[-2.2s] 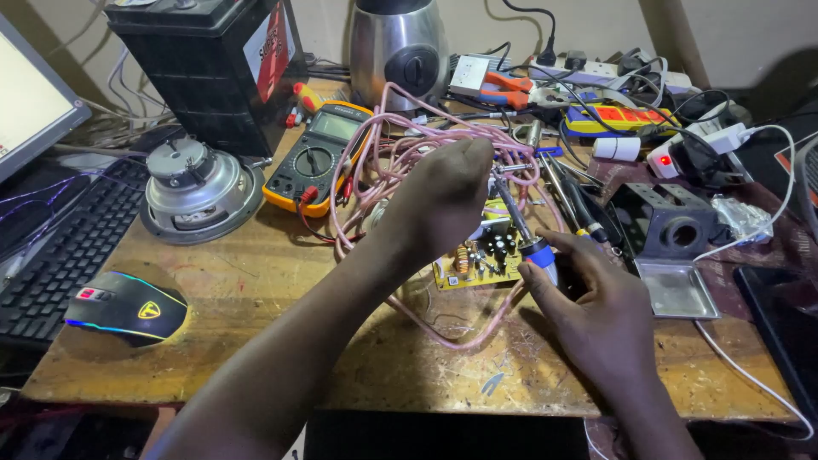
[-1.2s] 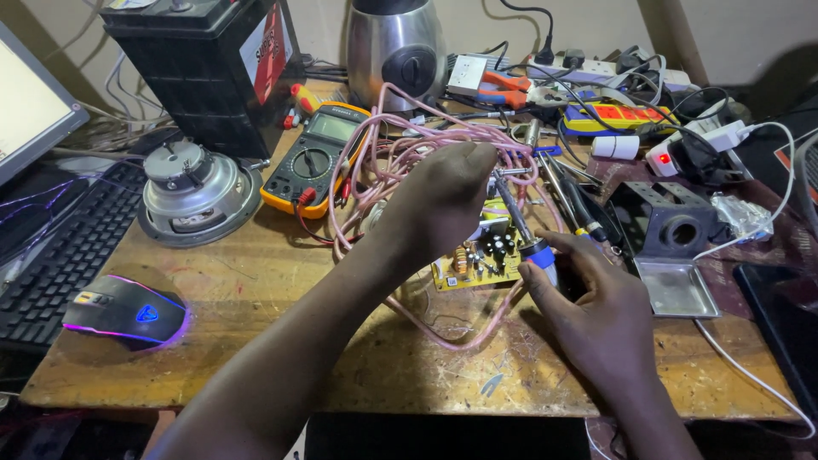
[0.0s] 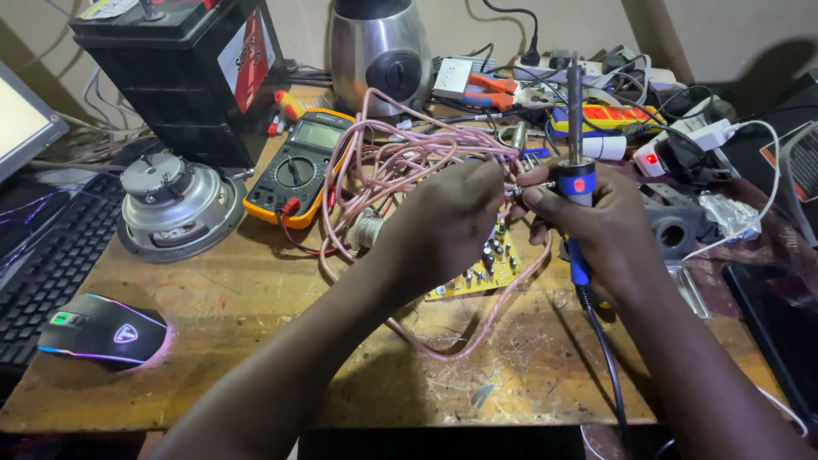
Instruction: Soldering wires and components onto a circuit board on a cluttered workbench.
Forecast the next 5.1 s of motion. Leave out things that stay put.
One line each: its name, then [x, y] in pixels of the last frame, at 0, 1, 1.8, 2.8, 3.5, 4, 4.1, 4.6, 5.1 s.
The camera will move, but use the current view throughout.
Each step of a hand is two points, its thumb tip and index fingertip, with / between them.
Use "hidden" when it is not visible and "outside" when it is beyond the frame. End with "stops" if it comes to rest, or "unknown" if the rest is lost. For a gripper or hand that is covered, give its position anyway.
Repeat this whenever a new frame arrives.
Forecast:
blue soldering iron: [576, 185] [575, 187] [572, 189] [535, 209] [554, 199] [537, 206] [537, 205] [534, 203] [547, 204]
left hand: [494, 195]/[482, 205] [493, 215]/[488, 199] [467, 213]/[466, 201] [458, 196]/[472, 187] [469, 210]/[476, 203] [476, 215]/[482, 205] [485, 222]/[486, 207] [487, 228]/[486, 216] [478, 229]/[482, 222]
right hand: [526, 196]/[522, 183] [526, 194]/[521, 186] [522, 196]/[516, 187] [510, 240]/[515, 228] [511, 219]/[507, 199] [490, 231]/[500, 208] [490, 229]/[501, 209] [495, 228]/[504, 212] [497, 229]/[504, 199]

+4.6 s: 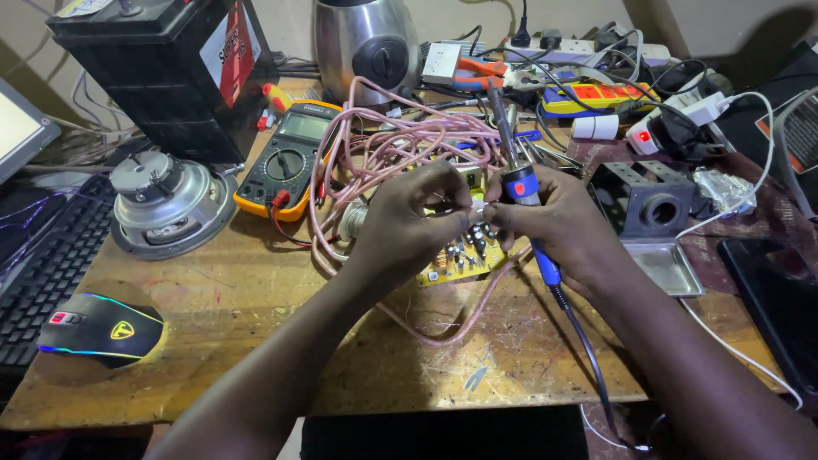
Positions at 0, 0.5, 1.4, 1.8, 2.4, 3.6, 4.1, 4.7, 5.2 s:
blue soldering iron: [521, 187] [533, 187] [520, 194] [533, 194] [524, 206] [517, 215] [523, 207] [528, 197] [529, 195]
left hand: [473, 213]/[471, 201] [464, 214]/[467, 207] [473, 221]/[472, 213] [472, 214]/[476, 204] [475, 217]/[476, 208] [468, 228]/[472, 227] [473, 222]/[473, 217] [447, 224]/[446, 228] [432, 237]/[450, 219]
right hand: [483, 213]/[492, 197] [484, 213]/[490, 184] [496, 221]/[492, 203] [488, 220]/[492, 195] [484, 223]/[489, 206] [488, 226]/[486, 218] [485, 226]/[488, 215] [496, 203]/[506, 220] [497, 201]/[498, 205]

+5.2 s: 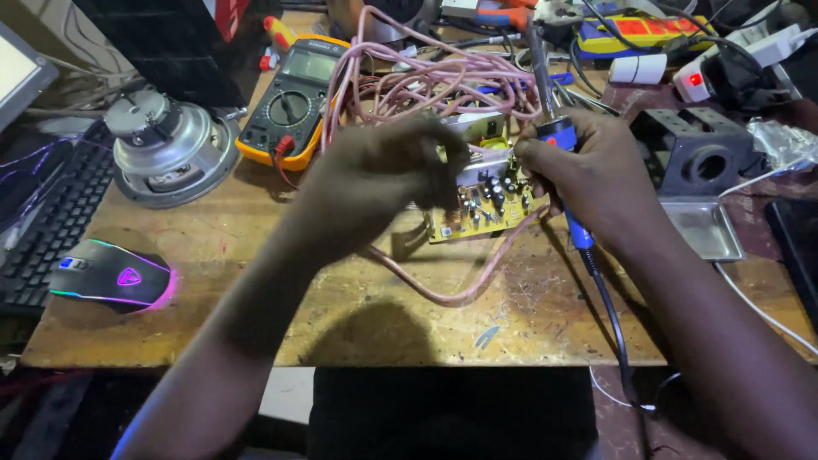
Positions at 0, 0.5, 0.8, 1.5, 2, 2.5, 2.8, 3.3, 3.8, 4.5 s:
blue soldering iron: [556, 138] [564, 129] [565, 127] [592, 116] [565, 165] [547, 180] stops
pink cable with metal plug: [408, 89] [400, 71] [412, 81] [394, 79] [361, 73] stops
left hand: [445, 182]/[466, 160] [489, 112]/[487, 116] [517, 144]/[502, 145] [478, 117]/[479, 117] [453, 83]/[456, 88] [457, 85]/[450, 84] [461, 93]/[452, 88] stops
right hand: [519, 145]/[520, 149] [528, 136]/[544, 154] [533, 134]/[536, 150] [555, 111]/[551, 124] [570, 154]/[529, 148] [554, 162]/[547, 159] [562, 161]/[542, 159] [564, 160]/[543, 158] [565, 160]/[542, 167] [565, 161]/[538, 172]

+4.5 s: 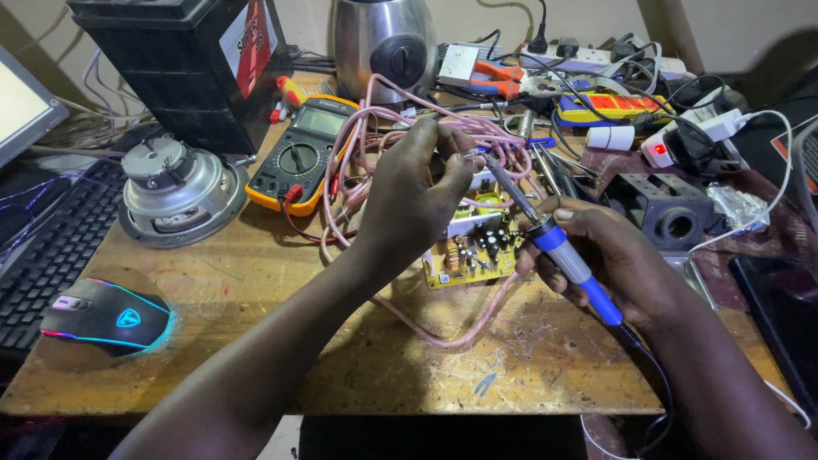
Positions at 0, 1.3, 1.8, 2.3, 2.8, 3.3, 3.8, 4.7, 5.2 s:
blue soldering iron: [548, 236] [550, 234] [548, 236] [548, 236] [550, 234] [548, 236] [548, 238] [607, 200] [554, 220]
pink cable with metal plug: [386, 139] [386, 139] [385, 139] [384, 139] [384, 139] [385, 138] [386, 139] [393, 145] [423, 155]
left hand: [473, 158]/[465, 158] [477, 160]/[464, 157] [476, 162]/[465, 160] [476, 159]/[464, 159] [476, 157]/[466, 155] [478, 163]/[466, 157] [474, 163]/[465, 160] [470, 169]/[475, 170] [496, 213]/[485, 216]
right hand: [560, 219]/[535, 228] [563, 214]/[529, 202] [562, 217]/[526, 199] [559, 216]/[526, 199] [561, 215]/[528, 199] [561, 217]/[523, 201] [561, 220]/[526, 203] [562, 198]/[568, 198] [539, 246]/[546, 190]

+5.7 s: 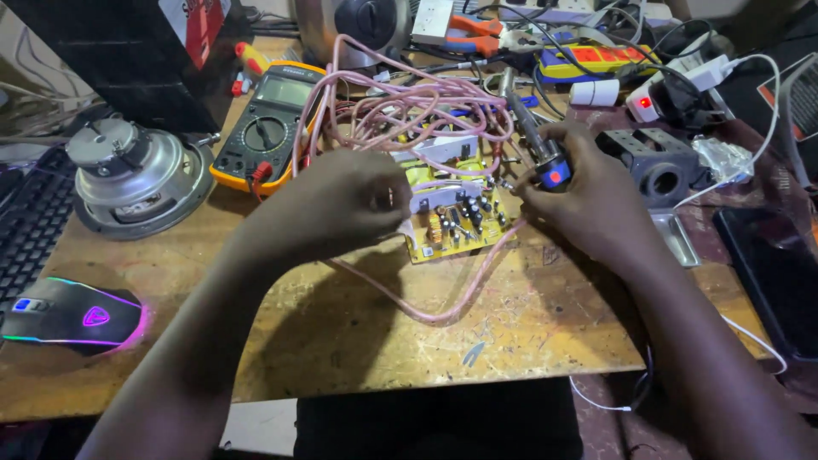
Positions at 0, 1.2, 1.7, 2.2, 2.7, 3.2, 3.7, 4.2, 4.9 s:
blue soldering iron: [552, 171] [526, 132] [524, 152] [533, 148] [519, 156] [514, 164] [519, 161] [525, 157] [529, 178]
pink cable with metal plug: [390, 118] [394, 90] [393, 108] [390, 100] [394, 102] [390, 103] stops
left hand: [404, 216]/[393, 211] [453, 138]/[457, 147] [448, 156]/[446, 172] [456, 159]/[456, 170] [450, 160]/[459, 174] [454, 194]/[465, 170] [455, 188]/[453, 173] [458, 183]/[451, 175] [459, 174]/[435, 165]
right hand: [520, 194]/[533, 139] [486, 153]/[490, 109] [482, 172]/[495, 117] [495, 170]/[500, 110] [482, 180]/[490, 113] [480, 185]/[485, 127] [484, 179]/[493, 126] [487, 176]/[495, 121] [486, 187]/[490, 186]

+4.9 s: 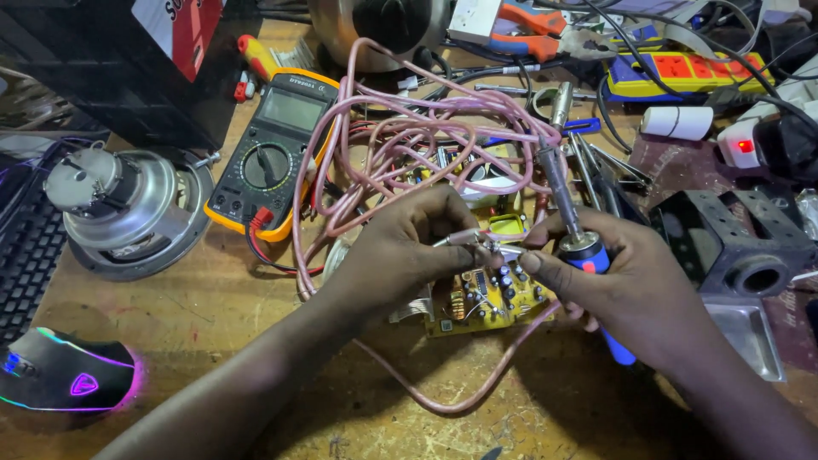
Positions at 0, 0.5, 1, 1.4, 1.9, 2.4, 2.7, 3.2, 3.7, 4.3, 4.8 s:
blue soldering iron: [584, 257] [602, 248] [596, 250] [593, 247] [589, 250] [586, 252] [601, 254] [558, 296] [551, 295] [546, 299] [554, 296]
left hand: [496, 259]/[467, 242] [488, 244]/[474, 241] [488, 250]/[479, 237] [490, 253]/[476, 242] [485, 257]/[480, 246] [481, 257]/[474, 253] [467, 239]/[460, 234] [455, 228]/[441, 227] stops
right hand: [528, 260]/[532, 255] [543, 247]/[545, 245] [537, 248]/[544, 245] [537, 245]/[543, 238] [534, 248]/[545, 242] [526, 252]/[540, 254] [578, 275]/[574, 224] [541, 333]/[556, 270] [531, 329]/[556, 282] [534, 326]/[546, 289] [544, 322]/[556, 286]

